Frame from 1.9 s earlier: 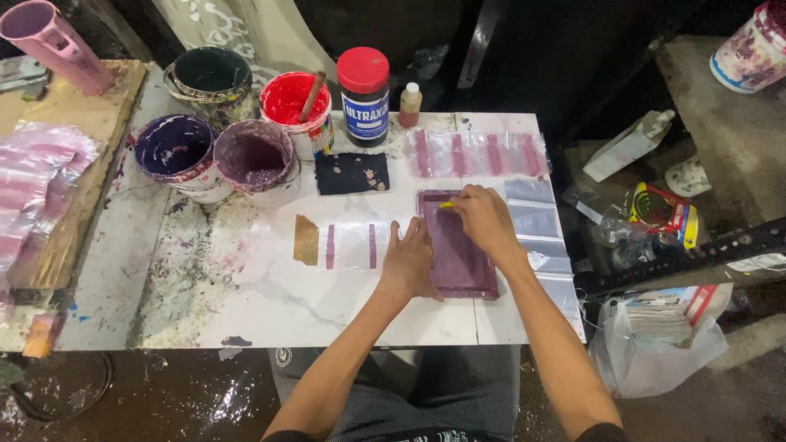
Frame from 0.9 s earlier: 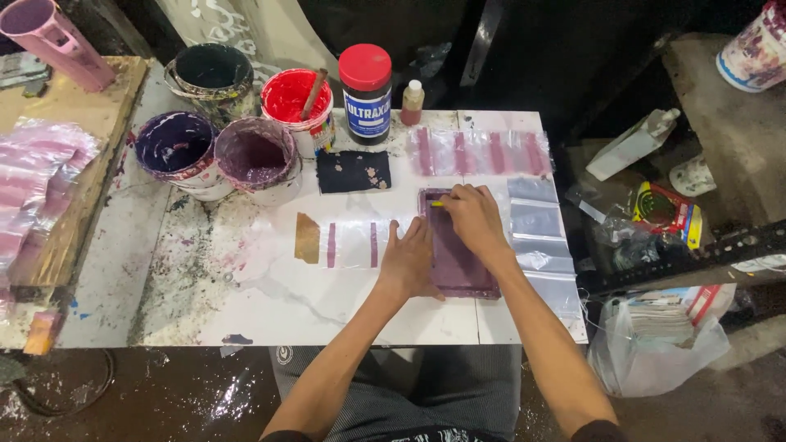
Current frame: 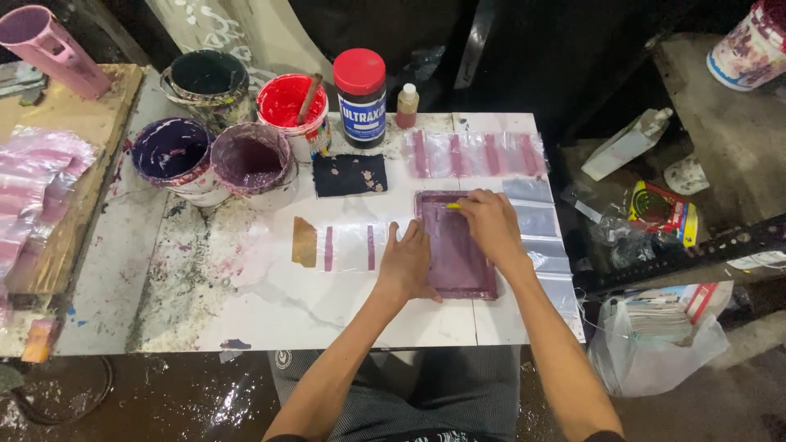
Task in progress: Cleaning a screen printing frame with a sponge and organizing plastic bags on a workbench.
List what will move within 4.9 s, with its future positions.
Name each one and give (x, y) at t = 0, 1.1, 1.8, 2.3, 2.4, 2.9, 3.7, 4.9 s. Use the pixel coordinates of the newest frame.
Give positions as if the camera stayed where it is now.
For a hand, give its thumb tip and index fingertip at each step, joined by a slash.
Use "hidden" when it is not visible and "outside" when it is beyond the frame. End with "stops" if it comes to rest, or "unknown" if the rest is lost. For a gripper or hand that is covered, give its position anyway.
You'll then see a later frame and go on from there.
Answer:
yellow sponge squeegee: (453, 205) (447, 208) (448, 277) (454, 208) (455, 218) (459, 266) (449, 273) (452, 198)
right hand: (462, 208)/(458, 214) (455, 208)/(452, 213) (462, 278)/(458, 289) (463, 208)/(458, 216) (467, 220)/(459, 227) (472, 268)/(463, 276) (465, 272)/(460, 284) (454, 200)/(453, 193)

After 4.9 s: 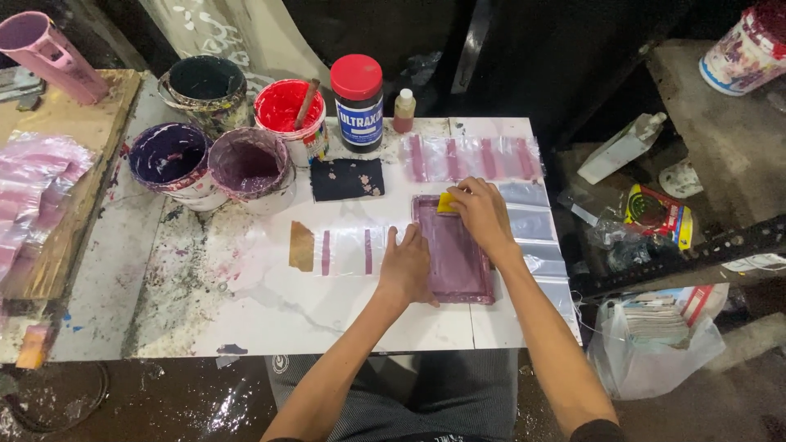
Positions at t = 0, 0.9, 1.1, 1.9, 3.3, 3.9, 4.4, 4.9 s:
yellow sponge squeegee: (448, 203) (270, 229) stops
purple screen printing frame: (452, 249) (449, 248) (449, 249) (449, 248) (449, 246) (457, 241) (407, 233) (308, 263)
left hand: (437, 304)/(422, 251) (366, 258)/(380, 241) (367, 265)/(383, 252) (373, 267)/(387, 256) (373, 265)/(387, 257) (374, 262)/(387, 254) (365, 234)/(370, 225) (274, 249)/(277, 268)
right hand: (451, 205)/(449, 197) (493, 257)/(495, 244) (490, 265)/(496, 251) (480, 271)/(489, 254) (481, 267)/(489, 255) (490, 262)/(499, 249) (439, 254)/(445, 232) (339, 288)/(340, 278)

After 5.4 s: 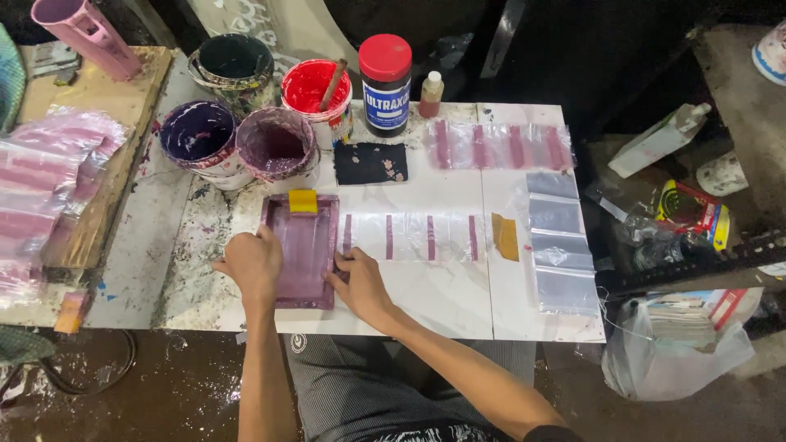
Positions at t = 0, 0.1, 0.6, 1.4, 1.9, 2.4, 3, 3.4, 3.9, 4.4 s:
clear plastic bag with purple stripes: (410, 237) (410, 237) (410, 237) (410, 237) (416, 236) (417, 239) (415, 237) (411, 236) (413, 234) (431, 233)
left hand: (266, 237)/(272, 253) (266, 235)/(267, 252) (269, 232)/(256, 225) (384, 225)/(390, 212) (398, 231)/(401, 216) (403, 225)/(424, 195) (382, 220)/(403, 190) (351, 216)/(371, 193) (348, 220)/(363, 192) (356, 229)/(369, 198)
right hand: (328, 275)/(334, 258) (324, 276)/(331, 258) (372, 246)/(361, 244) (484, 223)/(485, 223) (486, 223)/(486, 224) (487, 217)/(487, 215) (493, 220)/(500, 219) (495, 217)/(500, 219) (497, 217)/(504, 220) (514, 217)/(522, 218)

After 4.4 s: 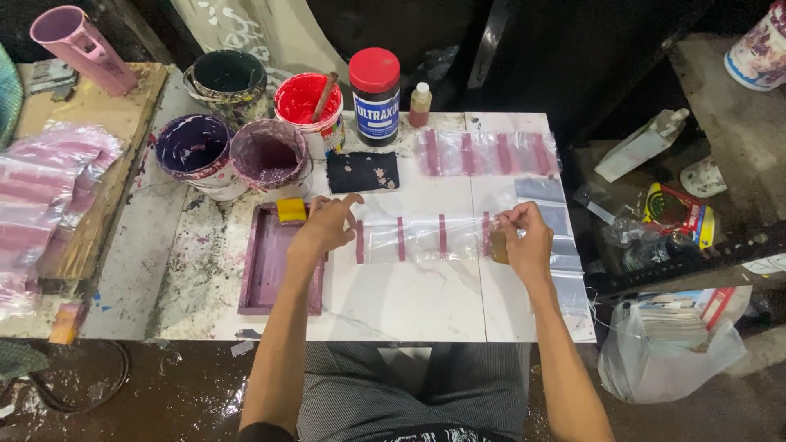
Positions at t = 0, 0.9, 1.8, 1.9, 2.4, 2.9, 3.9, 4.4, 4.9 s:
clear plastic bag with purple stripes: (422, 237) (431, 225) (480, 173) (485, 161) (488, 155) stops
black cloth: (362, 172) (362, 172) (362, 172) (362, 172) (362, 172) (362, 172) (365, 166) (417, 218) (405, 194)
left hand: (350, 236)/(362, 205) (357, 216)/(350, 190) (402, 163)/(393, 145) (413, 151)/(402, 131) (423, 134)/(419, 126) (398, 150)/(396, 136) (355, 181)/(362, 172) (411, 211)/(424, 197) (391, 180)/(408, 195)
right hand: (503, 220)/(511, 221) (509, 226)/(523, 216) (557, 174)/(564, 158) (564, 164)/(573, 153) (558, 149)/(557, 144) (549, 158)/(550, 156) (420, 225)/(415, 215) (406, 225)/(412, 208) (409, 222)/(407, 239)

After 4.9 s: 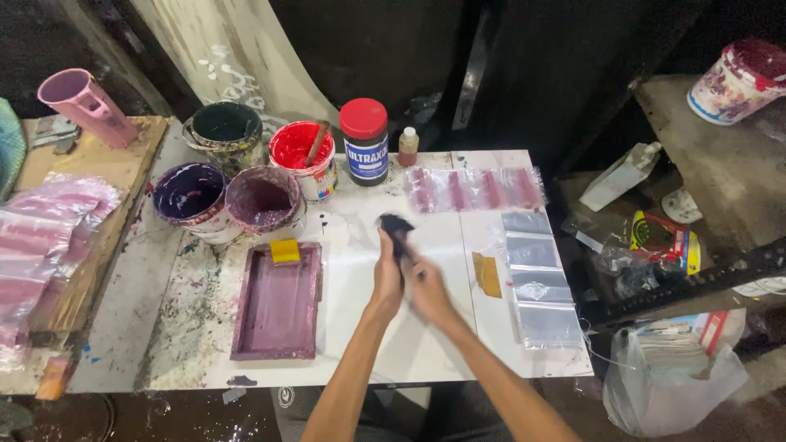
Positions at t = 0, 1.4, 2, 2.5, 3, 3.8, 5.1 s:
black cloth: (397, 233) (381, 226) (412, 267) (408, 251) (463, 228) (424, 248) (338, 235)
left hand: (383, 219)/(400, 232) (390, 212)/(381, 206) (410, 253)/(411, 253) (412, 224)/(404, 229) (366, 233)/(365, 223) (372, 248)/(364, 231) (407, 259)/(406, 240)
right hand: (402, 258)/(400, 275) (438, 225)/(437, 213) (472, 208)/(467, 194) (444, 213)/(424, 208) (461, 249)/(475, 229) (433, 278)/(412, 248) (354, 254)/(339, 237)

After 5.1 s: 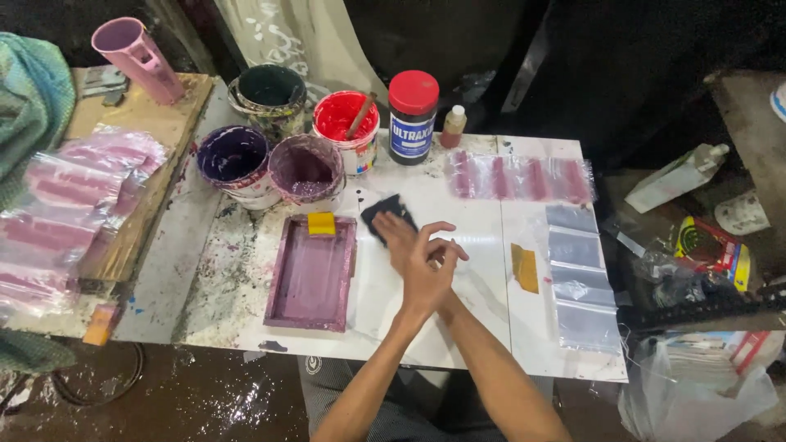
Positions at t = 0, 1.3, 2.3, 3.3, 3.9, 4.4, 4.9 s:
black cloth: (387, 217) (374, 288) (470, 288) (379, 228) (473, 269) (374, 296) (388, 227)
left hand: (453, 248)/(455, 229) (452, 249)/(454, 231) (434, 239)/(435, 224) (407, 238)/(406, 220) (415, 241)/(413, 225) (412, 243)/(408, 225) (393, 248)/(395, 228)
right hand: (396, 237)/(382, 219) (405, 308)/(396, 302) (473, 319)/(454, 292) (407, 257)/(397, 234) (471, 299)/(461, 268) (416, 313)/(411, 313) (401, 264)/(387, 245)

